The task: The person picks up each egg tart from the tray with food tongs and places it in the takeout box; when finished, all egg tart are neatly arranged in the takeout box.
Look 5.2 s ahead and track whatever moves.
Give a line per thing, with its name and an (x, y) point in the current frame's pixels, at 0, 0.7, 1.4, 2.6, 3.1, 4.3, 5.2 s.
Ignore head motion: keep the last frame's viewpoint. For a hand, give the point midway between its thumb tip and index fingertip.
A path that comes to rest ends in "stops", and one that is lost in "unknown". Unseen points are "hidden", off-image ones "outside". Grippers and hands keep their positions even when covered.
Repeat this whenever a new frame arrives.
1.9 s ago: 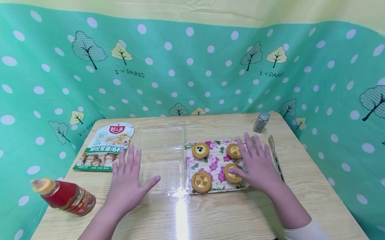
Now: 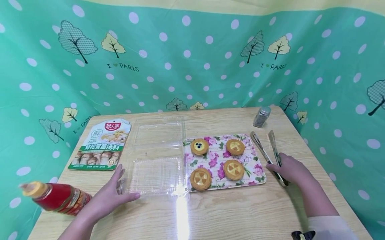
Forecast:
metal food tongs: (269, 157) (272, 154) (273, 142) (256, 154) (252, 154) (247, 150) (225, 149)
egg tart with yellow fruit pieces: (235, 147) (235, 147) (235, 147) (235, 147) (235, 147) (231, 142) (207, 142)
right hand: (273, 162) (280, 162) (283, 152) (264, 160) (261, 161) (256, 156) (235, 155)

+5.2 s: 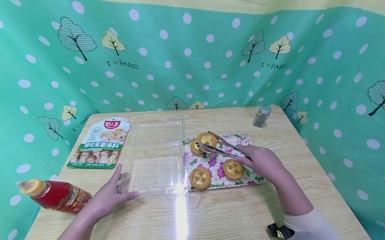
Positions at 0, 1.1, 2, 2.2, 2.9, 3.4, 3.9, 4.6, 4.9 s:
metal food tongs: (225, 148) (190, 155) (169, 161) (164, 161) (156, 163) (154, 164) (155, 166) (163, 162) (171, 152)
egg tart with yellow fruit pieces: (207, 141) (173, 151) (153, 160) (149, 161) (140, 164) stops
right hand: (235, 154) (199, 159) (179, 163) (175, 164) (164, 166) (162, 166) (164, 169) (171, 164) (179, 155)

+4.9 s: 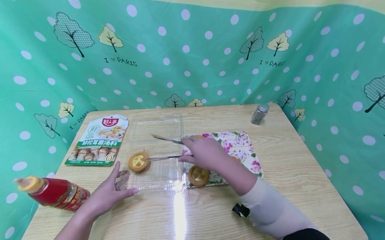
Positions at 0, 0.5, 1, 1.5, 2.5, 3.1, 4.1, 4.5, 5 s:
metal food tongs: (170, 149) (191, 136) (208, 139) (214, 145) (213, 146) (213, 146) (210, 140) (201, 142) (185, 154)
egg tart with blueberries: (198, 142) (198, 142) (198, 142) (198, 142) (198, 142) (198, 142) (194, 135) (185, 138) (168, 152)
right hand: (178, 152) (201, 140) (217, 142) (223, 148) (220, 150) (219, 150) (218, 143) (209, 145) (193, 157)

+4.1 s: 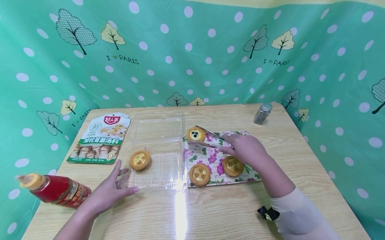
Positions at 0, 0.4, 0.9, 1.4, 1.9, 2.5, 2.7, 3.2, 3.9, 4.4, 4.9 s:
metal food tongs: (212, 140) (203, 141) (187, 153) (171, 167) (164, 170) (156, 172) (154, 174) (153, 173) (158, 172) (156, 172) (152, 170)
egg tart with blueberries: (196, 135) (186, 137) (169, 151) (155, 167) (148, 171) (140, 174) (137, 175) (137, 177) (141, 176) (140, 177) (138, 178)
right hand: (219, 143) (211, 145) (194, 157) (181, 168) (174, 171) (166, 174) (163, 175) (161, 175) (167, 172) (163, 173) (161, 174)

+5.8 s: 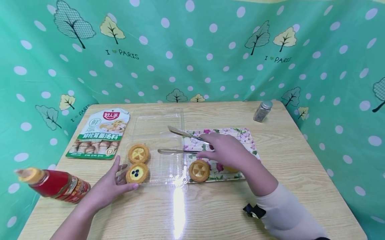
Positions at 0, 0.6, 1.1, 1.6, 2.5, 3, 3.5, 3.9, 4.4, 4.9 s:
metal food tongs: (185, 143) (212, 142) (230, 150) (242, 160) (250, 169) (250, 168) (248, 167) (244, 161) (231, 150) (213, 144)
egg tart with yellow fruit pieces: (230, 167) (230, 167) (230, 167) (230, 167) (230, 167) (234, 163) (233, 161) (229, 156) (216, 146) (197, 141)
right hand: (195, 147) (223, 148) (238, 157) (252, 166) (260, 176) (258, 179) (258, 174) (254, 168) (242, 157) (223, 149)

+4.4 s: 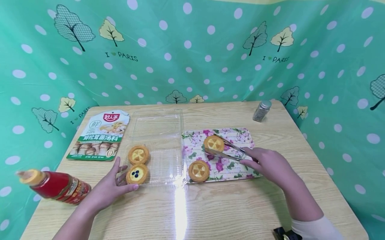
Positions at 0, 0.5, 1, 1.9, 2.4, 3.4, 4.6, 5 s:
metal food tongs: (230, 150) (212, 144) (197, 145) (177, 152) (174, 154) (174, 154) (200, 147) (210, 156)
egg tart with yellow fruit pieces: (214, 145) (195, 140) (180, 141) (161, 151) (160, 154) stops
right hand: (241, 157) (222, 149) (206, 148) (185, 153) (181, 156) (180, 157) (210, 150) (220, 158)

